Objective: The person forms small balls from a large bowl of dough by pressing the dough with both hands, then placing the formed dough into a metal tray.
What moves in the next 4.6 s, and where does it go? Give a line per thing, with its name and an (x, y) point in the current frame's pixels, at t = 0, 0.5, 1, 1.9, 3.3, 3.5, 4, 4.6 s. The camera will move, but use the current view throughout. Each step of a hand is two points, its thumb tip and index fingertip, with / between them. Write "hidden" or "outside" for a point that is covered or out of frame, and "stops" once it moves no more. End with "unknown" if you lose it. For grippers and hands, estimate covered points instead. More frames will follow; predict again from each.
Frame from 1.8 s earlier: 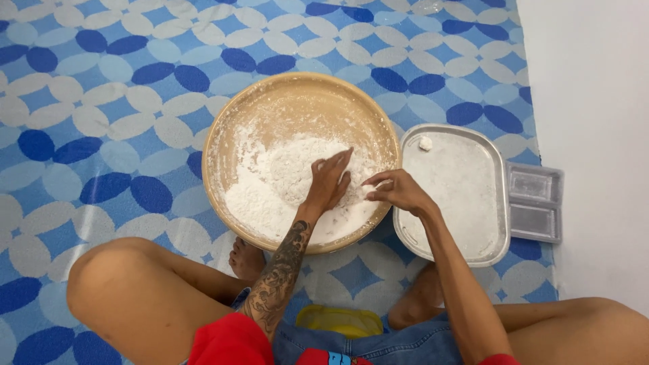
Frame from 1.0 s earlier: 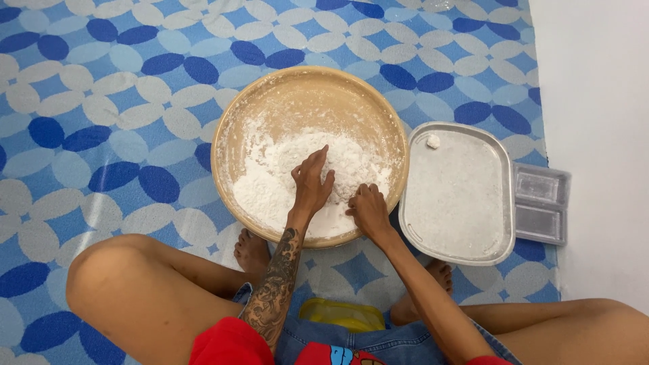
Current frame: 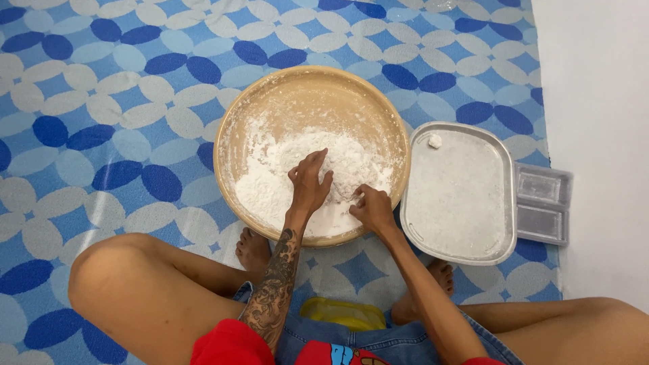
left hand: (329, 173)/(326, 151) (332, 175)/(331, 155) (333, 176)/(333, 156) (335, 200)/(333, 184) (336, 200)/(335, 187) (336, 201)/(336, 188) (344, 202)/(346, 185) (349, 196)/(349, 181)
right hand: (352, 210)/(356, 198) (355, 211)/(353, 204) (350, 213)/(354, 204) (351, 209)/(355, 200) (345, 214)/(346, 206) (345, 214)/(347, 203) (347, 197)/(352, 185) (353, 190)/(357, 184)

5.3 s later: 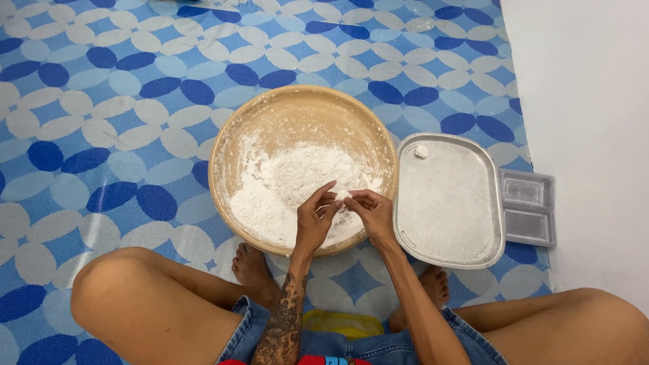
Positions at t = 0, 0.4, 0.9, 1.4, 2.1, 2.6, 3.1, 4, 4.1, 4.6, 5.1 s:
small white dough ball: (342, 196) (344, 194) (339, 204) (334, 219) (337, 220) (344, 218) (338, 194) (338, 195) (337, 194) (343, 192) (346, 189)
left hand: (341, 204)/(334, 183) (343, 201)/(343, 191) (331, 206)/(337, 195) (320, 214)/(323, 199) (322, 213)/(325, 200) (324, 215)/(327, 203) (337, 200)/(333, 192) (335, 197)/(335, 188) (334, 197)/(333, 189) (340, 197)/(339, 188) (345, 195)/(340, 188)
right hand: (341, 199)/(347, 193) (345, 197)/(350, 189) (337, 208)/(342, 193) (334, 226)/(341, 221) (342, 227)/(341, 221) (349, 226)/(350, 221) (340, 201)/(344, 193) (343, 197)/(346, 194) (344, 197)/(341, 191) (343, 197)/(350, 188) (347, 193)/(351, 185)

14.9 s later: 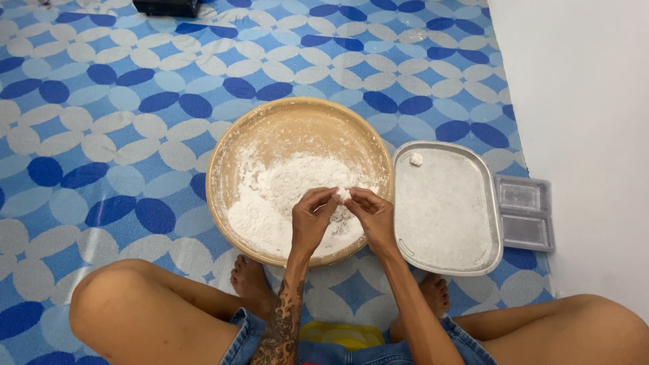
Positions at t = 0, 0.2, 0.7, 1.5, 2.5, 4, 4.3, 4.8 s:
left hand: (340, 199)/(337, 190) (343, 204)/(339, 193) (352, 209)/(344, 189) (341, 200)/(339, 191) stops

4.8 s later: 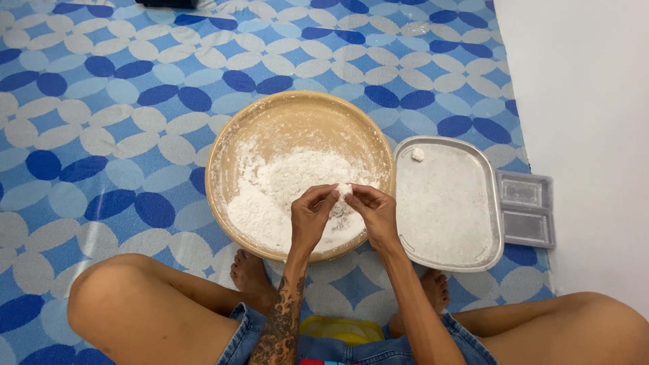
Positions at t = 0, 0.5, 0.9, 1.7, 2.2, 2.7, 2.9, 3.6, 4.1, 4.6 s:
small white dough ball: (344, 190) (345, 188) (343, 189) (343, 193) (344, 189) (357, 185) (372, 179) (430, 162) (426, 162) (432, 155)
left hand: (340, 193)/(338, 186) (342, 196)/(340, 189) (342, 196)/(339, 189) (344, 197)/(340, 192) (343, 194)/(338, 182) (356, 189)/(351, 180) (369, 180)/(364, 170) (419, 155)/(424, 151) (409, 161)/(415, 150) (414, 157)/(421, 148)
right hand: (343, 196)/(349, 186) (344, 194)/(350, 184) (342, 193)/(348, 185) (342, 196)/(347, 187) (343, 197)/(351, 187) (357, 189)/(365, 182) (371, 183)/(379, 179) (433, 162)/(438, 162) (430, 163)/(433, 159) (426, 156)/(429, 151)

